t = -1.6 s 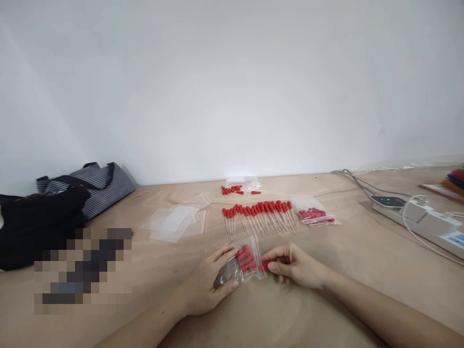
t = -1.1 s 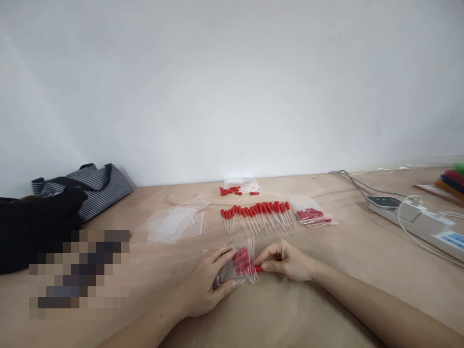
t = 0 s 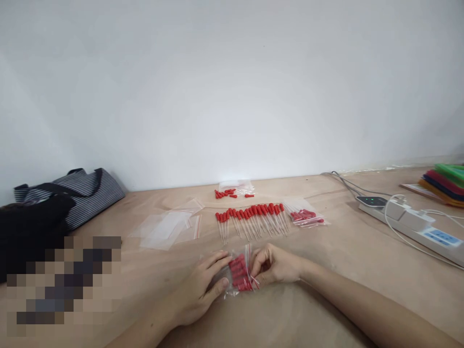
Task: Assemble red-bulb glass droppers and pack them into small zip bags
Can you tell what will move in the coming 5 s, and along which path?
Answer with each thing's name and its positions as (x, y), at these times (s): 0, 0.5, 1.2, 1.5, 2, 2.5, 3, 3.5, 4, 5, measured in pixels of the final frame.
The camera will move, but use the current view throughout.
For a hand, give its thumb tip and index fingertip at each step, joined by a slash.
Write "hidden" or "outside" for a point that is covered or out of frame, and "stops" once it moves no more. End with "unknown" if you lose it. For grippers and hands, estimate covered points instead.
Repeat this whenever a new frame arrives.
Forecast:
clear zip bag of droppers: (233, 271) (230, 270) (212, 271) (208, 255) (208, 244) (207, 240) (204, 239) (204, 237) (204, 239) (209, 237)
left hand: (225, 280)/(234, 260) (225, 280)/(233, 258) (201, 269)/(217, 256) (205, 268)/(212, 248) (200, 269)/(205, 257) (196, 259)/(200, 257) (194, 259)/(200, 259) (192, 258)/(200, 257) (195, 256)/(202, 255) (210, 253)/(216, 254)
right hand: (254, 291)/(252, 284) (245, 292)/(252, 281) (241, 260)/(242, 258) (236, 253)/(226, 249) (234, 255)/(225, 250) (227, 250)/(228, 249) (222, 248)/(224, 249) (206, 254)/(208, 255) (213, 251)/(218, 253) (219, 251)/(224, 253)

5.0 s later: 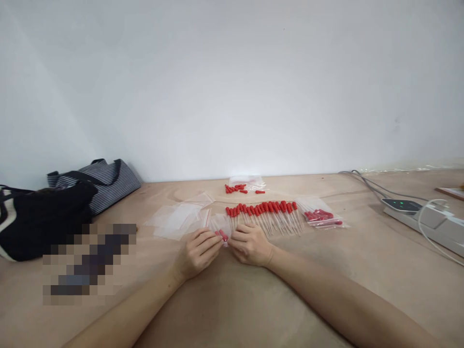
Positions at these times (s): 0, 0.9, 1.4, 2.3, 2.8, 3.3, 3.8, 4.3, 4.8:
clear zip bag of droppers: (220, 230) (212, 234) (212, 240) (313, 210) (322, 206) stops
clear zip bag: hidden hidden hidden (185, 225) (177, 246) (195, 263) (216, 274) (223, 271) (233, 268)
red-bulb glass dropper: hidden hidden hidden hidden hidden (294, 215) (280, 236) (273, 244) (276, 245)
left hand: (220, 246)/(226, 247) (195, 248)/(199, 252) (204, 251)/(201, 259) (199, 233)/(200, 223) (206, 253)/(206, 241) (195, 290)/(205, 262) (245, 302)/(241, 244) (252, 299)/(248, 243) (262, 291)/(256, 240)
right hand: (228, 245)/(233, 247) (231, 245)/(231, 248) (224, 247)/(218, 236) (326, 211)/(310, 205) (289, 214)/(287, 213) (286, 207)/(284, 202) (282, 226)/(287, 217) (275, 235)/(278, 228) (277, 236)/(281, 229)

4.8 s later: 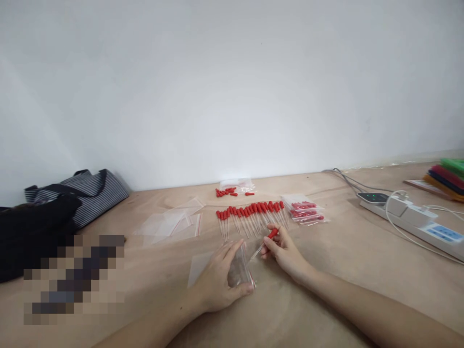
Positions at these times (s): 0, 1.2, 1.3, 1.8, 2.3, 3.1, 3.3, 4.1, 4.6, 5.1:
clear zip bag: (223, 270) (241, 263) stops
red-bulb glass dropper: (264, 245) (251, 248) (252, 248) (239, 261) stops
red-bulb glass dropper: hidden hidden hidden hidden hidden (271, 223) (276, 238) (275, 241) (276, 241) (260, 251)
left hand: (251, 289)/(245, 241) (230, 284)/(235, 257) (231, 283)/(236, 255) (231, 283)/(236, 257) (229, 284)/(234, 258) (228, 285)/(234, 255) stops
right hand: (263, 236)/(269, 228) (266, 247)/(266, 245) (265, 247)/(265, 246) (254, 256)/(256, 256) (257, 205)/(257, 205) (274, 203)/(275, 201) (280, 217)/(282, 217) (281, 223)/(284, 224) (283, 221)/(285, 221) (269, 237)/(272, 238)

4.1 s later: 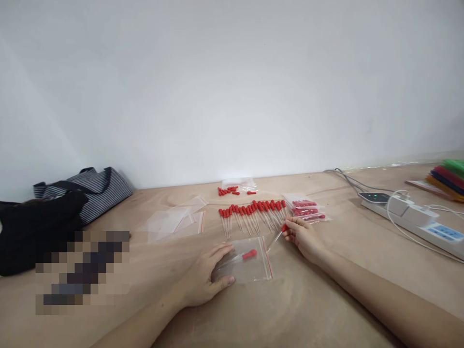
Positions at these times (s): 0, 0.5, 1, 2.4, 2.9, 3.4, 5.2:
red-bulb glass dropper: (276, 239) (278, 239) (262, 248) (241, 261) (241, 261) hidden hidden
red-bulb glass dropper: hidden hidden hidden (262, 214) (276, 237) (263, 250) hidden
right hand: (283, 221)/(286, 222) (285, 219)/(287, 219) (271, 234)/(274, 235) (256, 202)/(260, 204) (280, 213)/(284, 220) (271, 233)/(276, 237) (277, 208)/(273, 203)

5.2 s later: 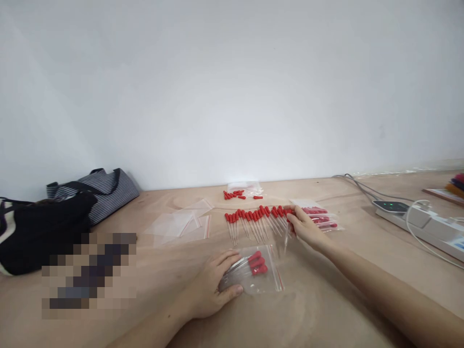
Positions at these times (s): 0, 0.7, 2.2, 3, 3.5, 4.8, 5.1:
red-bulb glass dropper: (287, 237) (267, 267) hidden hidden hidden hidden hidden
red-bulb glass dropper: hidden hidden (269, 220) (287, 223) (285, 248) (261, 269) (252, 279)
left hand: (239, 289)/(242, 258) (240, 288)/(243, 258) (238, 282)/(242, 259) (236, 285)/(243, 259) (236, 280)/(243, 258) (239, 285)/(245, 258) (238, 285)/(244, 257)
right hand: (286, 213)/(281, 208) (277, 257)/(280, 255) (266, 210)/(265, 209) (286, 202)/(284, 199) (295, 226)/(297, 225) (273, 268)/(272, 268) (267, 283)/(264, 282)

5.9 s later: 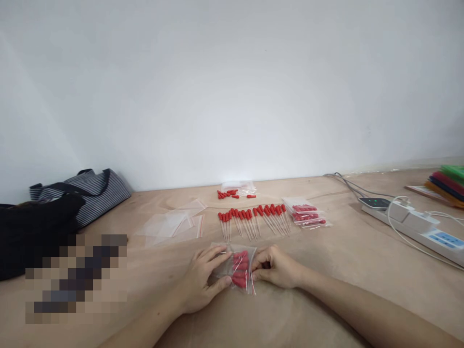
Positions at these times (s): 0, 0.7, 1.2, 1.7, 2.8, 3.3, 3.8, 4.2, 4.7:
clear zip bag: (235, 267) (221, 254) (218, 246) (220, 243) (217, 242) (218, 243) (218, 247) (252, 240) (297, 202)
left hand: (228, 280)/(233, 254) (202, 253)/(213, 242) (206, 266)/(213, 264) (207, 262)/(210, 262) (213, 260)/(217, 262) (211, 259)/(208, 266) (209, 272)/(212, 264) (205, 250)/(208, 252) (207, 251)/(211, 245)
right hand: (247, 278)/(251, 281) (253, 265)/(241, 257) (239, 266)/(232, 255) (239, 255)/(237, 254) (221, 258)/(224, 261) (232, 253)/(235, 256) (236, 256)/(232, 259) (277, 242)/(273, 240) (304, 198)/(307, 200)

